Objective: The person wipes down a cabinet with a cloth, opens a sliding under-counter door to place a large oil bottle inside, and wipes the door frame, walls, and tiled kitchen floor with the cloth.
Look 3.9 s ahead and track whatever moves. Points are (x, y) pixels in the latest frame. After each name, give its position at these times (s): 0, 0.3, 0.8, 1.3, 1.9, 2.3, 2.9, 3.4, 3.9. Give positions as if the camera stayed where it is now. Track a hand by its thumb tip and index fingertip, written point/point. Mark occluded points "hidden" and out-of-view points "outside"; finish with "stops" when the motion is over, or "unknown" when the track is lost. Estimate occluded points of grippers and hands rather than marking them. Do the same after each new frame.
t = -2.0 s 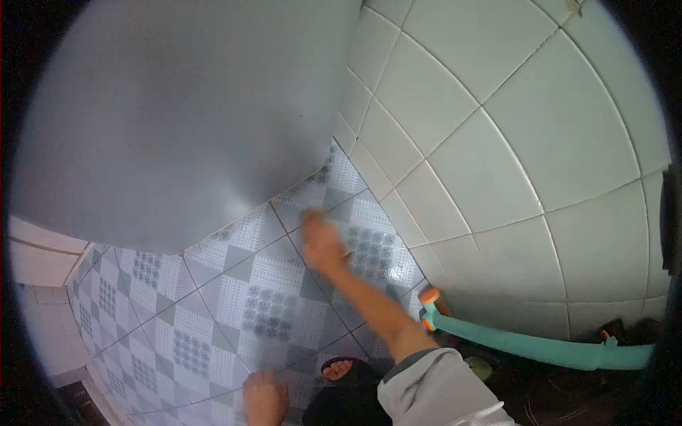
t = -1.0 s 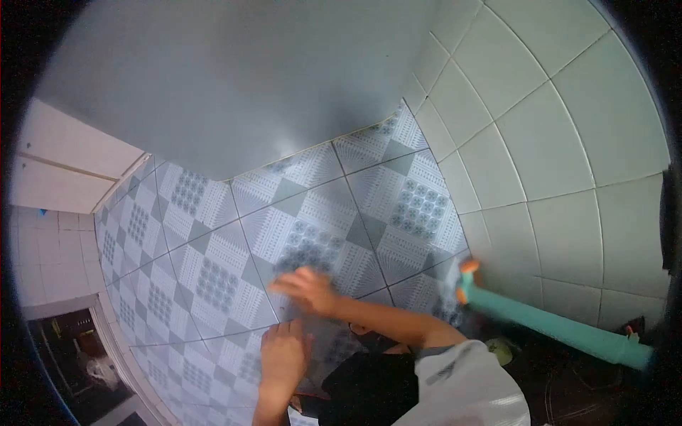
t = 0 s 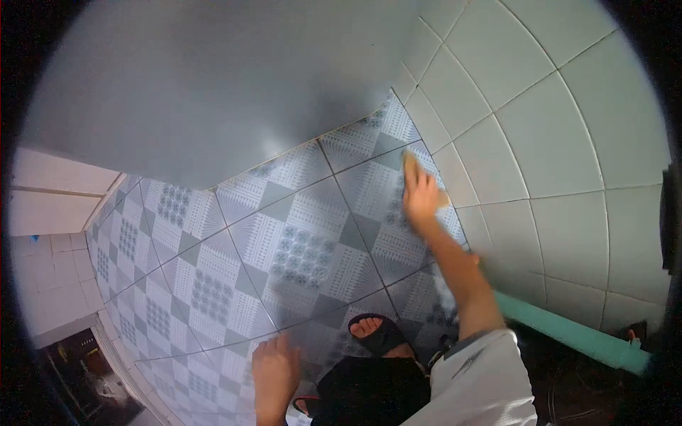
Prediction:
yellow-brown cleaning cloth: (418, 177) (352, 154) (384, 211) (241, 222) (329, 166) (221, 276) (329, 260) (283, 273) (246, 343)
left hand: (298, 352)/(287, 337) (302, 355)/(291, 340) (297, 345)/(284, 328) (291, 358)/(276, 341) (287, 358)/(274, 345) (276, 355)/(264, 339) (265, 403)/(257, 399) (280, 411)/(272, 410) (281, 410)/(272, 412)
right hand: (411, 185)/(409, 162) (336, 156)/(335, 140) (372, 223)/(358, 210) (226, 240)/(221, 227) (312, 160)/(316, 144) (215, 293)/(206, 290) (327, 280)/(326, 261) (291, 273)/(276, 257) (250, 353)/(237, 344)

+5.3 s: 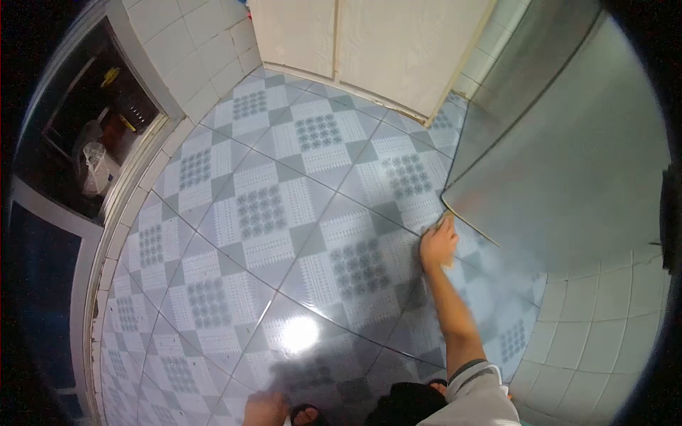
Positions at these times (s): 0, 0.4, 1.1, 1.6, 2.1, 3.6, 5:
yellow-brown cleaning cloth: (443, 225) (265, 251) (363, 194) (426, 177) (217, 269) (213, 373) outside
left hand: (288, 409)/(280, 399) (289, 409)/(284, 392) (300, 382)/(293, 375) (278, 352)/(270, 344) (318, 363)/(308, 347) outside outside
right hand: (438, 233)/(447, 217) (255, 259)/(249, 236) (357, 186)/(347, 171) (423, 176)/(430, 161) (206, 287)/(191, 282) (227, 374)/(225, 391) outside

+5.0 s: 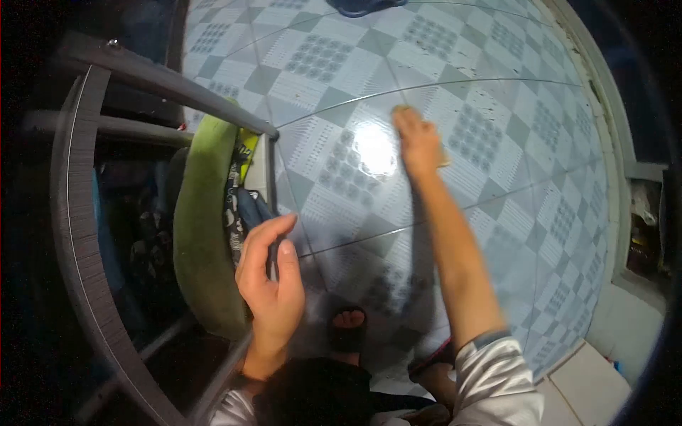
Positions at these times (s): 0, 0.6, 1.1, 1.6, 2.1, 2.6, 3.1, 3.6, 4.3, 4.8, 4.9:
yellow-brown cleaning cloth: (416, 131) (333, 262) (413, 178) (418, 274) (401, 268) (380, 276) (489, 145) (486, 152) (460, 182) (488, 249) (491, 240)
left hand: (286, 244)/(289, 222) (296, 230)/(302, 211) (301, 244)/(304, 228) (300, 231)/(302, 220) (302, 233)/(300, 222) (319, 251)/(311, 234) (348, 257)/(343, 239) (356, 259)/(352, 240) (342, 259)/(339, 241) (414, 284)/(410, 265) (437, 285)/(434, 265)
right hand: (405, 129)/(397, 111) (327, 266)/(323, 256) (416, 193)/(406, 174) (399, 290)/(383, 273) (381, 279)/(368, 263) (374, 284)/(363, 271) (488, 160)/(478, 144) (481, 173)/(467, 153) (457, 195)/(444, 176) (485, 251)/(472, 238) (490, 249)/(477, 238)

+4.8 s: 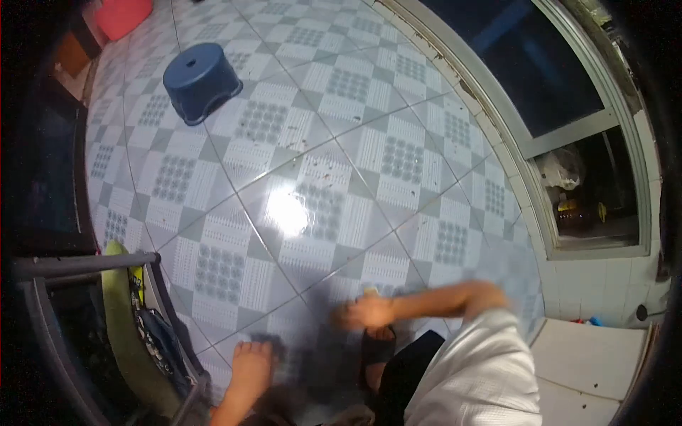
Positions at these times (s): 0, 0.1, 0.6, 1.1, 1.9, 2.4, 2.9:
yellow-brown cleaning cloth: (356, 308) (359, 298) (357, 190) (340, 134) (440, 302) (405, 142) (445, 262)
left hand: (275, 361)/(268, 347) (291, 360)/(283, 345) (346, 350)/(338, 324) (357, 271)/(355, 246) (349, 261)/(359, 254) (339, 250)/(338, 244) (329, 238)/(332, 232)
right hand: (352, 310)/(336, 303) (360, 306)/(343, 301) (359, 202)/(346, 185) (336, 145)/(330, 129) (436, 298)/(453, 294) (415, 140)/(425, 136) (434, 257)/(453, 257)

